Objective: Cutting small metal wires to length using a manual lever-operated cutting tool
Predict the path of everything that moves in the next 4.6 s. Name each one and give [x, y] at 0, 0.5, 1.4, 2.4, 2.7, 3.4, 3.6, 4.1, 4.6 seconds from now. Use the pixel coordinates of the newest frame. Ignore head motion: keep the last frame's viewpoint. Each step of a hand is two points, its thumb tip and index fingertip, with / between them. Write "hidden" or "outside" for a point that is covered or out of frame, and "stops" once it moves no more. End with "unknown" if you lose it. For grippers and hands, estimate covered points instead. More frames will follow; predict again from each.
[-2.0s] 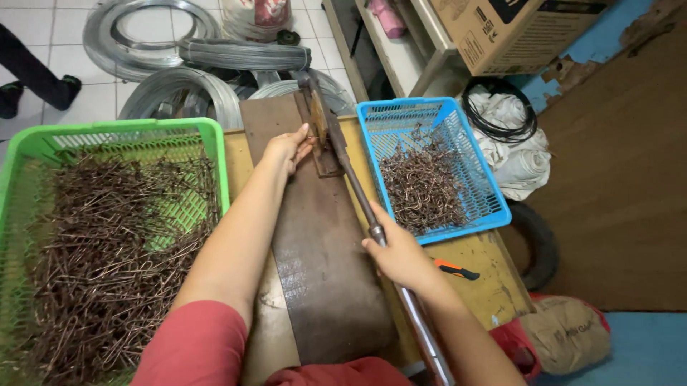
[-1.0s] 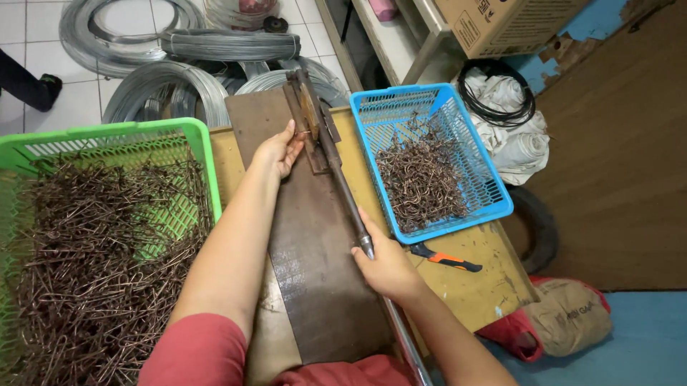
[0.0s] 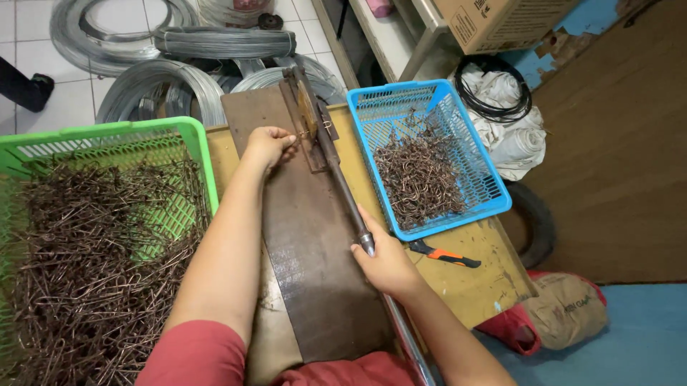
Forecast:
left hand: [297, 137]/[294, 137] [303, 135]/[302, 133] [303, 134]/[301, 133] [379, 165]/[383, 120] [389, 188]/[393, 153] [386, 197]/[393, 162] [390, 200]/[398, 160] [396, 194]/[397, 152] [297, 139]/[289, 127]
right hand: [355, 249]/[358, 207] [356, 250]/[359, 211] [355, 247]/[356, 210] [347, 247]/[349, 210] [341, 240]/[355, 212] [349, 249]/[356, 241] [353, 250]/[359, 244] [354, 246]/[358, 238] [349, 249]/[354, 242]

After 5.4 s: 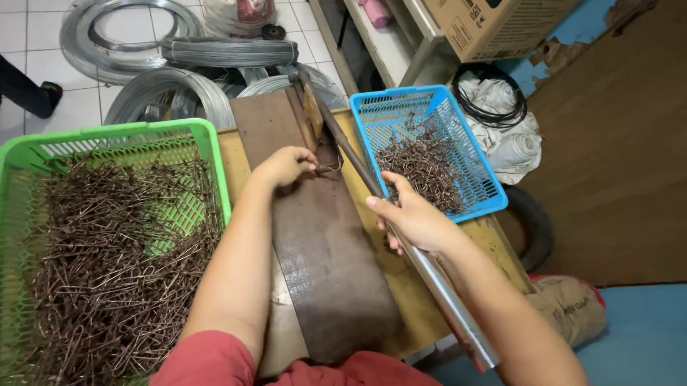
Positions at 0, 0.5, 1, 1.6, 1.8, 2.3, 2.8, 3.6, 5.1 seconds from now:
long metal cutter lever: [384, 204] [374, 236] [366, 233] [370, 242] [367, 238] [376, 232] [376, 231] [376, 231] [382, 192]
small bent copper wire: hidden hidden hidden hidden hidden hidden hidden [215, 209] [290, 141]
left hand: [314, 168]/[319, 167] [321, 184]/[326, 182] [397, 207]/[404, 197] [384, 198]/[384, 177] [332, 197]/[319, 168] [220, 247]/[213, 231] [197, 222]/[200, 217] [214, 218]/[216, 215] [286, 135]/[286, 132]
right hand: [370, 202]/[384, 178] [357, 234]/[365, 212] [350, 230]/[363, 220] [344, 230]/[357, 208] [341, 242]/[351, 208] [358, 232]/[365, 203] [358, 231]/[365, 203] [359, 231]/[366, 203] [369, 202]/[374, 164]

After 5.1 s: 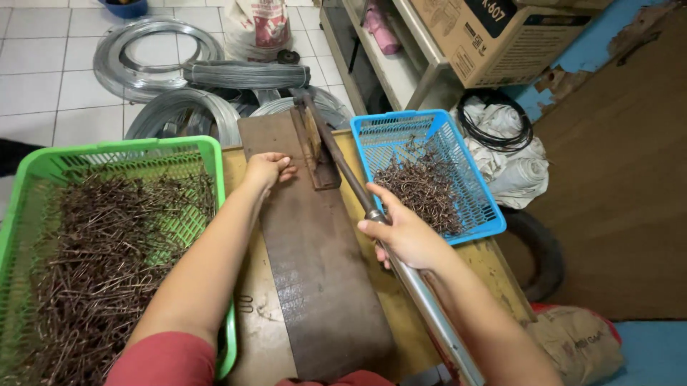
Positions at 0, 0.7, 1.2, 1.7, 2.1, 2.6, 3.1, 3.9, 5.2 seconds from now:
long metal cutter lever: [376, 218] [375, 230] [373, 249] [374, 247] [371, 249] [371, 247] [369, 249] [365, 251] [361, 256]
small bent copper wire: [293, 163] [311, 158] [315, 151] [320, 151] [323, 153] [324, 152] [322, 152] [326, 149] hidden
left hand: [289, 157]/[290, 154] [306, 156]/[306, 152] [312, 153]/[308, 147] [317, 152]/[314, 146] [319, 153]/[315, 148] [319, 152]/[315, 147] [317, 153]/[313, 147] [406, 216]/[403, 182] [400, 219]/[402, 190]
right hand: [362, 227]/[369, 189] [363, 243]/[371, 201] [358, 257]/[366, 223] [361, 254]/[367, 222] [359, 254]/[365, 225] [359, 252]/[364, 223] [357, 254]/[361, 223] [348, 257]/[358, 240] [355, 257]/[357, 249]

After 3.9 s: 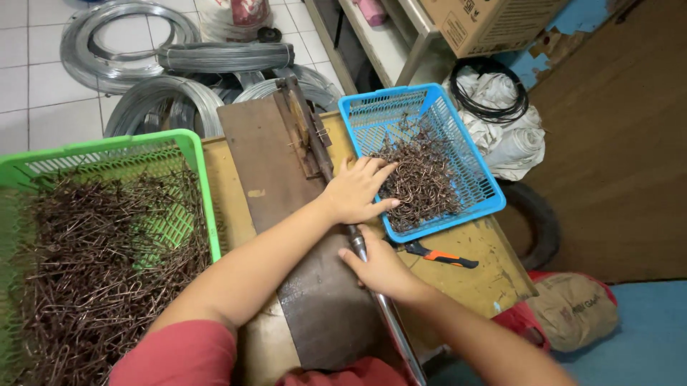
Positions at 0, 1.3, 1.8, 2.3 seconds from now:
left hand: [399, 203]/[394, 166] [393, 205]/[393, 174] [336, 162]/[327, 146] [292, 142]/[295, 139]

